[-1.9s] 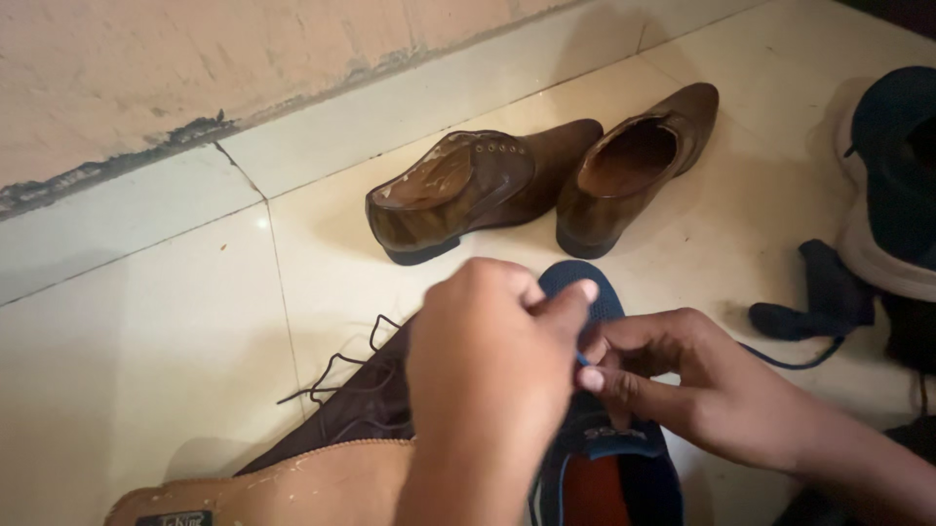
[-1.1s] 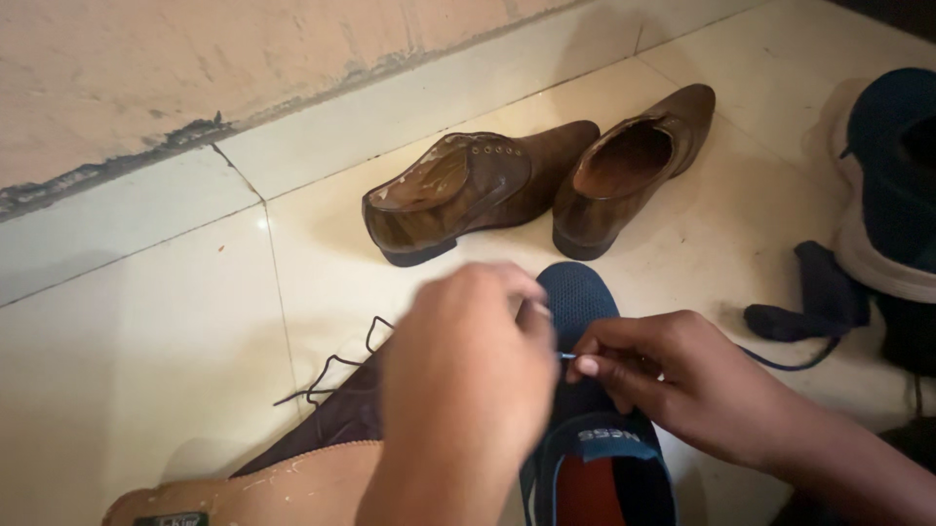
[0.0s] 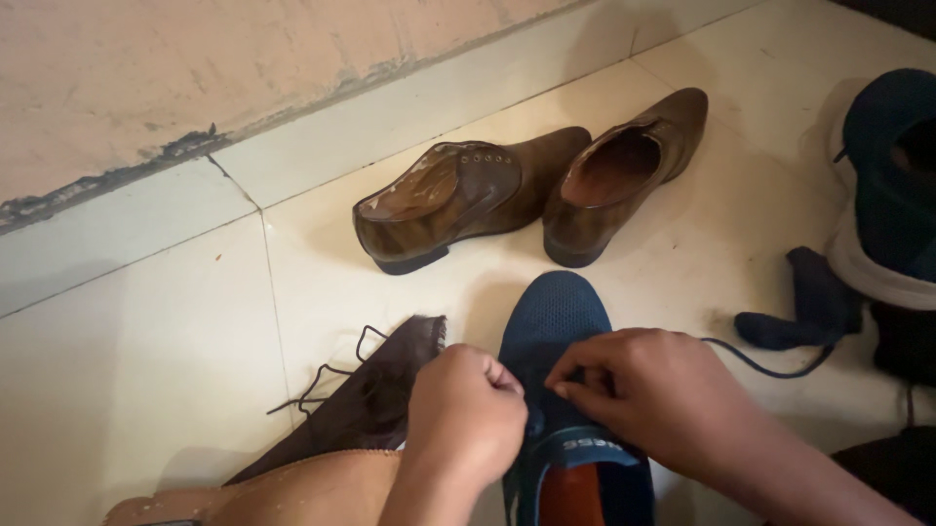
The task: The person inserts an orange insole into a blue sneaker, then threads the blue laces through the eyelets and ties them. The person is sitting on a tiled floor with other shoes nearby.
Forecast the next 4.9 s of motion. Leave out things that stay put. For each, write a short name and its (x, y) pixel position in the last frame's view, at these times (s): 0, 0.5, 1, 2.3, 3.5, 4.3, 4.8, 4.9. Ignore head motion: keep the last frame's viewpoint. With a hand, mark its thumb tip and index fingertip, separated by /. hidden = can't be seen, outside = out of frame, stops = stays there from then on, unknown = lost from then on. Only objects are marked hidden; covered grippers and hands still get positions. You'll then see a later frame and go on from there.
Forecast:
blue knit sneaker: (570, 416) (574, 419) (580, 411) (557, 451) (558, 459) (546, 403) stops
blue shoelace: (532, 402) (534, 390) (546, 388) (803, 228) (802, 331) (788, 192) (818, 182) (826, 182)
left hand: (507, 394)/(514, 405) (523, 392)/(530, 398) (534, 386)/(540, 397) (513, 414)/(468, 383) (512, 400)/(486, 383) (501, 391)/(472, 366) stops
right hand: (569, 401)/(566, 387) (553, 398)/(561, 377) (563, 404)/(568, 381) outside outside outside outside outside

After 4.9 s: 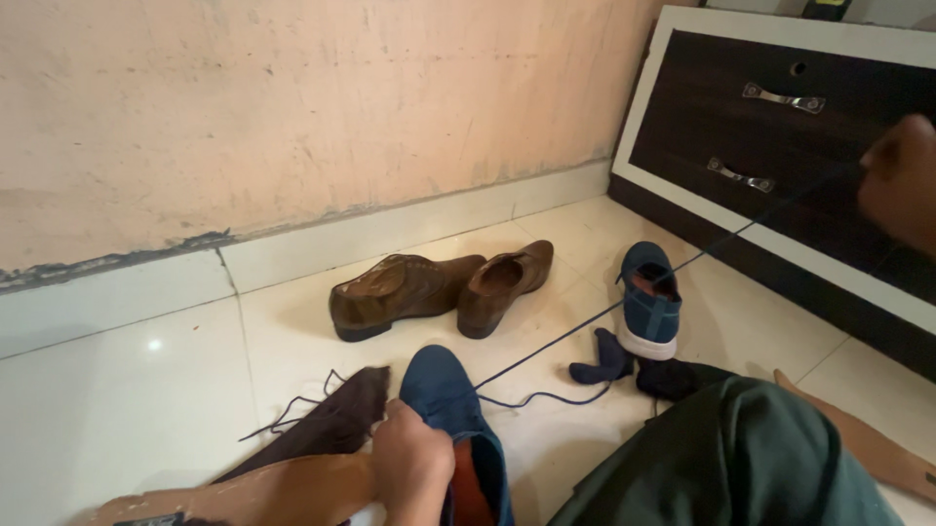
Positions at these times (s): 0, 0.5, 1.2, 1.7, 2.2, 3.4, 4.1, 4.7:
blue knit sneaker: (455, 432) (452, 429) (446, 450) (453, 446) (471, 457) (468, 403) stops
blue shoelace: (614, 307) (604, 313) (473, 405) (562, 404) (529, 404) (503, 392) (447, 392) (472, 390)
left hand: (421, 431)/(399, 417) (430, 432)/(409, 424) (383, 404)/(380, 403) (460, 441)/(391, 422) (435, 485)/(398, 451) (491, 371)/(475, 390) (399, 371)/(384, 403) (447, 382)/(447, 381)
right hand: (853, 172)/(870, 162) (801, 186)/(812, 184) (482, 419)/(465, 406) (466, 418)/(461, 409) (533, 397)/(531, 388) (491, 401)/(484, 410) (495, 400)/(500, 430) (496, 401)/(502, 430)

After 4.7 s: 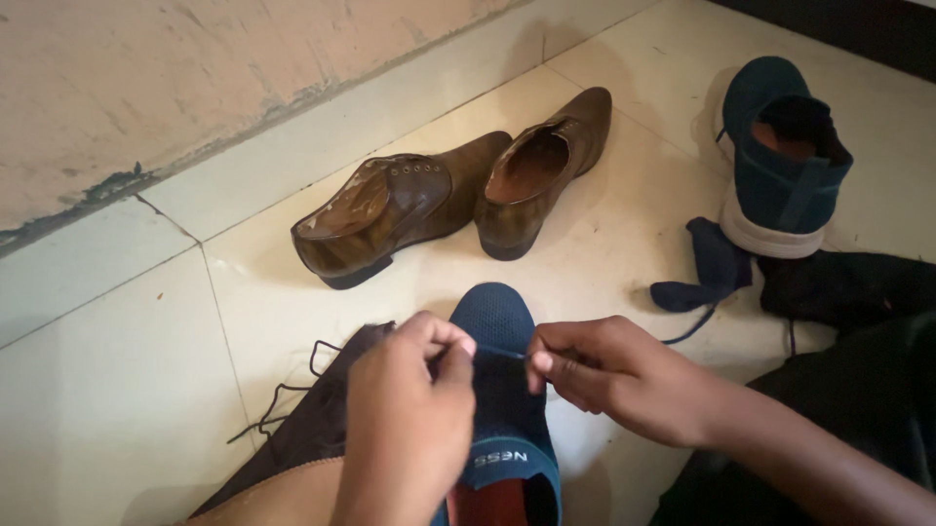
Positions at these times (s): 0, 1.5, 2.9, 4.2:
blue knit sneaker: (502, 416) (513, 407) (508, 416) (481, 504)
blue shoelace: (500, 352) (489, 381) (518, 397) (446, 388)
left hand: (461, 347)/(461, 342) (497, 386)/(498, 371) (507, 394)/(518, 404) (415, 316)/(471, 322)
right hand: (540, 365)/(553, 401) (556, 415)/(551, 406) (534, 407)/(548, 412) (522, 402)/(500, 390)

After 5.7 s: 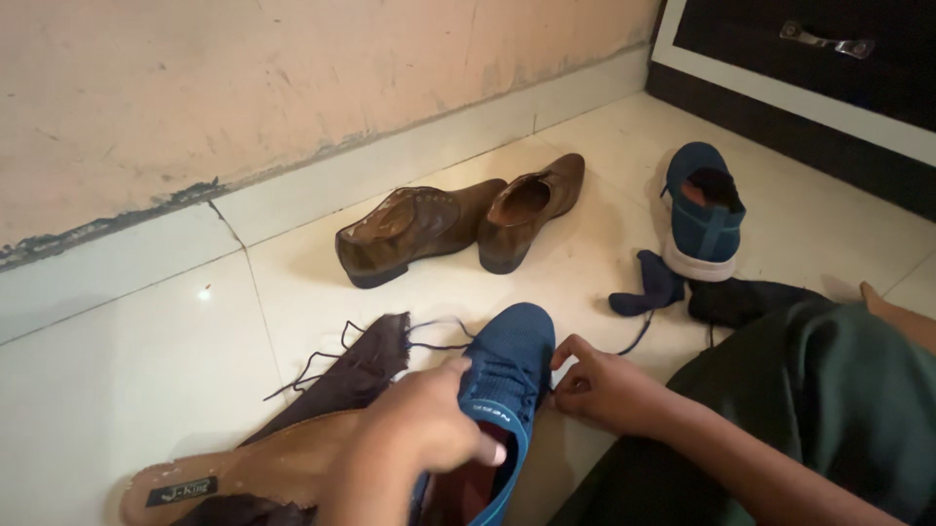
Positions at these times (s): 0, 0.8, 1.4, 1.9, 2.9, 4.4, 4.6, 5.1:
blue knit sneaker: (490, 409) (522, 394) (522, 394) (522, 394) (520, 362) stops
blue shoelace: (505, 373) (536, 325) (584, 266) (590, 255) (546, 322) (542, 335) (545, 325) (539, 326)
left hand: (487, 443)/(447, 353) (516, 340)/(516, 329) (566, 304)/(557, 266) (568, 296)/(574, 284) (539, 315)/(535, 316) (525, 348)/(526, 350) (529, 335)/(525, 328) (511, 354)/(508, 362)
right hand: (562, 401)/(558, 373) (566, 268)/(532, 302) (612, 250)/(571, 257) (591, 246)/(565, 243) (545, 363)/(536, 316) (539, 369)/(526, 307) (539, 361)/(528, 298) (542, 345)/(529, 305)

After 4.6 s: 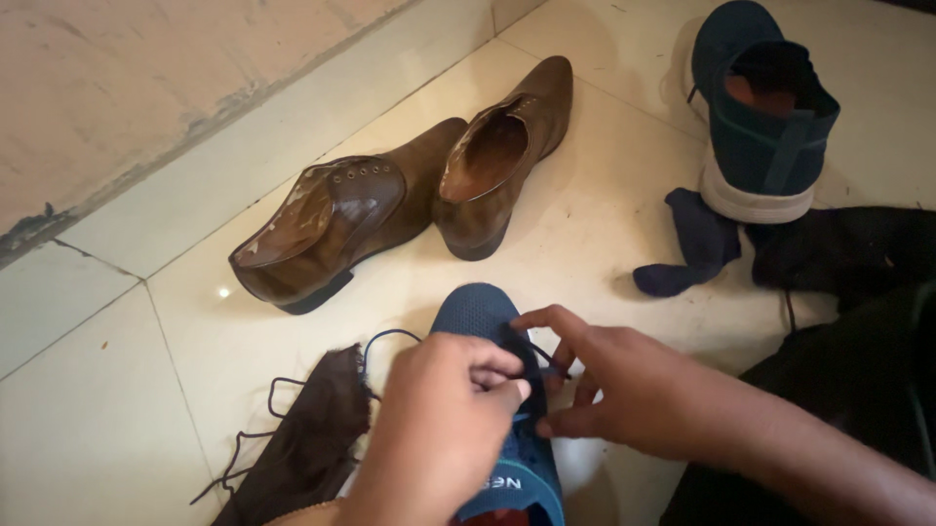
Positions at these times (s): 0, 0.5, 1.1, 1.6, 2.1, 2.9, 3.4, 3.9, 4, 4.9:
blue shoelace: (538, 365) (526, 386) (534, 377) (537, 374) (477, 312) (501, 331) (516, 332) (543, 364) (547, 373) (539, 398)
left hand: (516, 388)/(510, 372) (489, 445)/(489, 449) (485, 412)/(484, 387) (523, 349)/(521, 338) (455, 267)/(503, 169) (466, 286)/(455, 248) (522, 344)/(520, 356) (525, 385)/(515, 375) (530, 389)/(519, 379) (513, 413)/(510, 398)
right hand: (536, 435)/(508, 322) (537, 403)/(511, 336) (576, 429)/(555, 391) (550, 421)/(535, 371) (539, 380)/(547, 320) (535, 361)/(507, 355) (519, 369)/(524, 374) (558, 399)/(552, 384) (555, 402)/(554, 388) (553, 432)/(549, 409)

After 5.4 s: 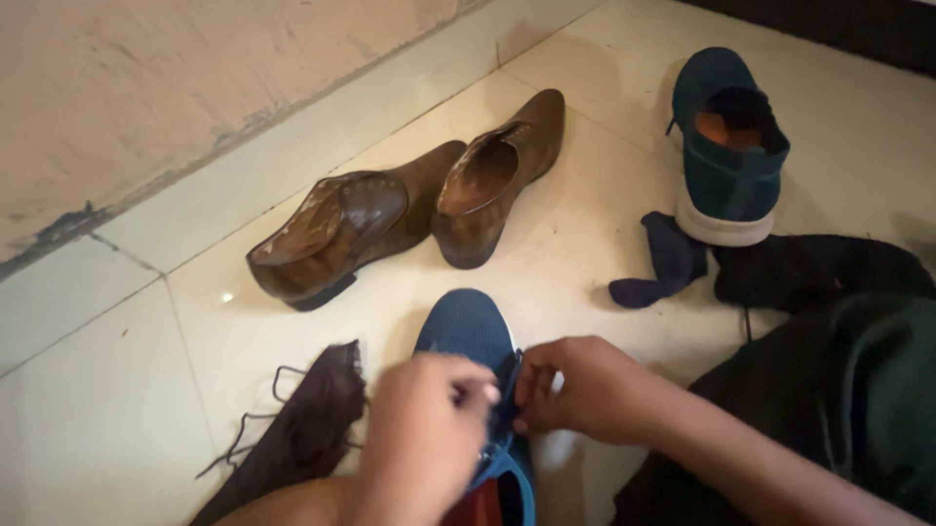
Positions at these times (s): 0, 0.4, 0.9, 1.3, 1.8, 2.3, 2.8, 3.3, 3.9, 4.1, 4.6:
blue knit sneaker: (490, 416) (461, 417) (472, 418) (466, 416) (465, 426) (483, 468) (467, 486) (473, 470) (465, 429) stops
blue shoelace: (509, 392) (495, 390) (495, 390) (495, 390) (447, 439) outside outside (464, 455) (469, 376) (466, 306) (474, 292)
left hand: (479, 390)/(485, 386) (489, 514)/(476, 470) (499, 423)/(512, 386) (498, 426)/(512, 405) (503, 421)/(503, 404) outside outside (445, 476)/(433, 433) (451, 358)/(459, 361) (418, 283)/(443, 278) (444, 265)/(430, 207)
right hand: (528, 434)/(526, 408) (521, 394)/(518, 362) (521, 381)/(503, 368) (515, 370)/(499, 354) (516, 390)/(490, 374) (532, 424)/(502, 380) (533, 425)/(498, 385) (537, 407)/(494, 401) (500, 362)/(507, 399) (514, 320)/(522, 349) (531, 322)/(492, 364)

